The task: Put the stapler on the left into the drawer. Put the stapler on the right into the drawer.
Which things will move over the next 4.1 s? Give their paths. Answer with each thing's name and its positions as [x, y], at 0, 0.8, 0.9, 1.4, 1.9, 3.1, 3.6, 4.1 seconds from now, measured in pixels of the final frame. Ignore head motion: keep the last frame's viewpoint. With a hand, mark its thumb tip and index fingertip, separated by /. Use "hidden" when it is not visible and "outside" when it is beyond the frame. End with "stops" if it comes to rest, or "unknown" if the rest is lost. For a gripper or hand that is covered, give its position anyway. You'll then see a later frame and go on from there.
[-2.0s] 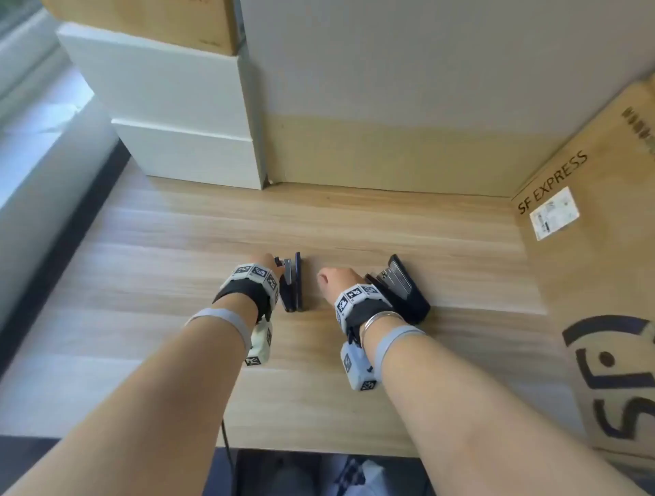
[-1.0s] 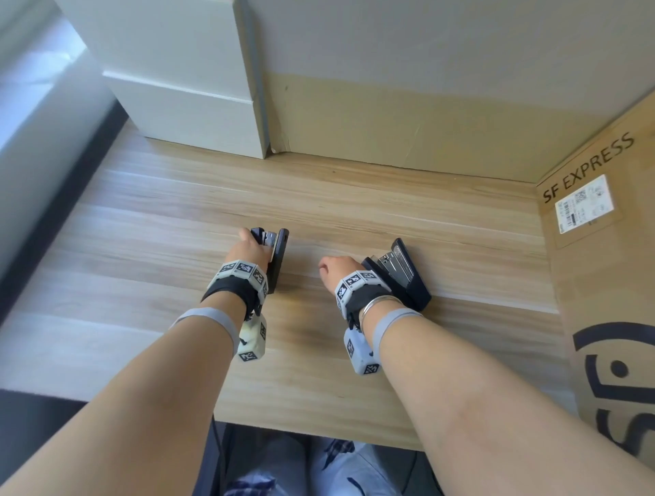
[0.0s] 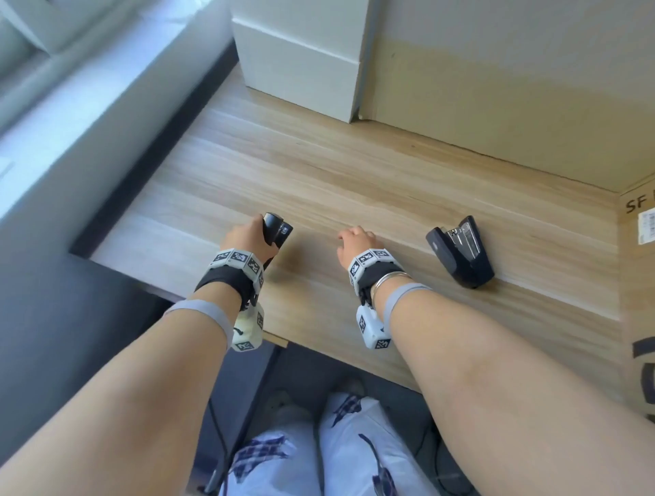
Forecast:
small black stapler: [274, 234] [133, 347] [142, 349] [172, 348] [177, 348] hidden hidden hidden
large black stapler: [462, 253] [462, 253] [462, 253] [462, 253] [462, 253] [462, 253] [450, 244] [450, 237]
left hand: [269, 244]/[261, 230] [140, 358]/[130, 353] [150, 360]/[139, 355] [177, 363]/[167, 354] [179, 366]/[169, 354] [238, 256]/[248, 253] [326, 249]/[332, 248] [332, 246]/[338, 246]
right hand: [345, 247]/[340, 237] [244, 268]/[246, 239] [243, 269]/[245, 239] [242, 270]/[244, 241] [241, 271]/[244, 240] [364, 256]/[363, 237] [443, 277]/[457, 235] [435, 260]/[463, 223]

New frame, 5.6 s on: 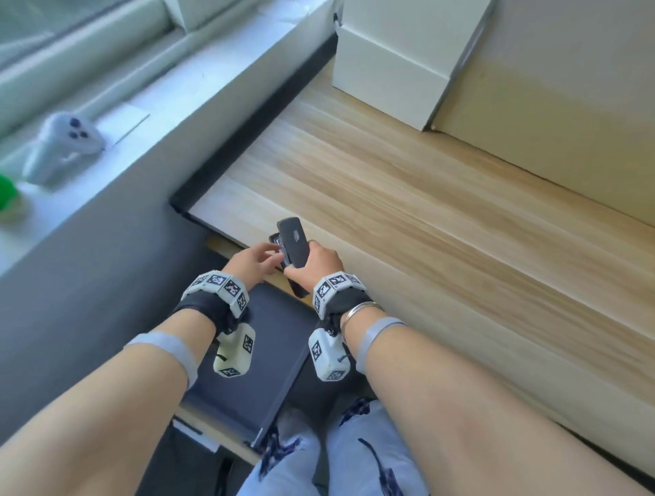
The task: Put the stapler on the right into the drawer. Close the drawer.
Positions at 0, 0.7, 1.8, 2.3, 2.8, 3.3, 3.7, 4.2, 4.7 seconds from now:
large black stapler: [293, 251] [226, 330] [275, 306] [279, 304] [256, 309] [256, 309] [256, 309] hidden hidden
gray drawer with wooden front: [256, 368] [256, 368] [256, 368] [256, 368] [256, 368] [231, 359] [240, 348] [258, 319] [271, 301]
left hand: [282, 254]/[282, 250] [246, 318]/[234, 310] [273, 337]/[264, 320] [274, 336]/[265, 318] [196, 370]/[185, 375] [185, 439]/[183, 436] [211, 407]/[207, 407] [252, 307]/[249, 326] [277, 276]/[265, 287]
right hand: [285, 265]/[300, 256] [255, 296]/[251, 291] [335, 258]/[328, 232] stops

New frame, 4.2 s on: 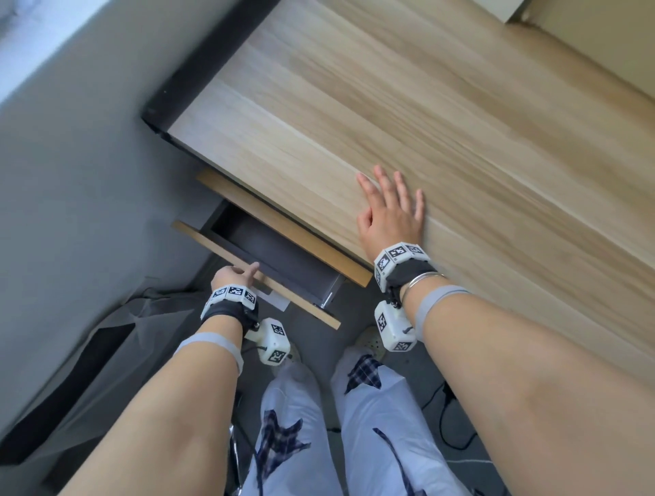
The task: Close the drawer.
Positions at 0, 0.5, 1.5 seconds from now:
gray drawer with wooden front: [266, 264] [286, 239] [283, 230]
left hand: [259, 262]/[255, 284] [290, 224]/[274, 236] [288, 231]/[267, 238]

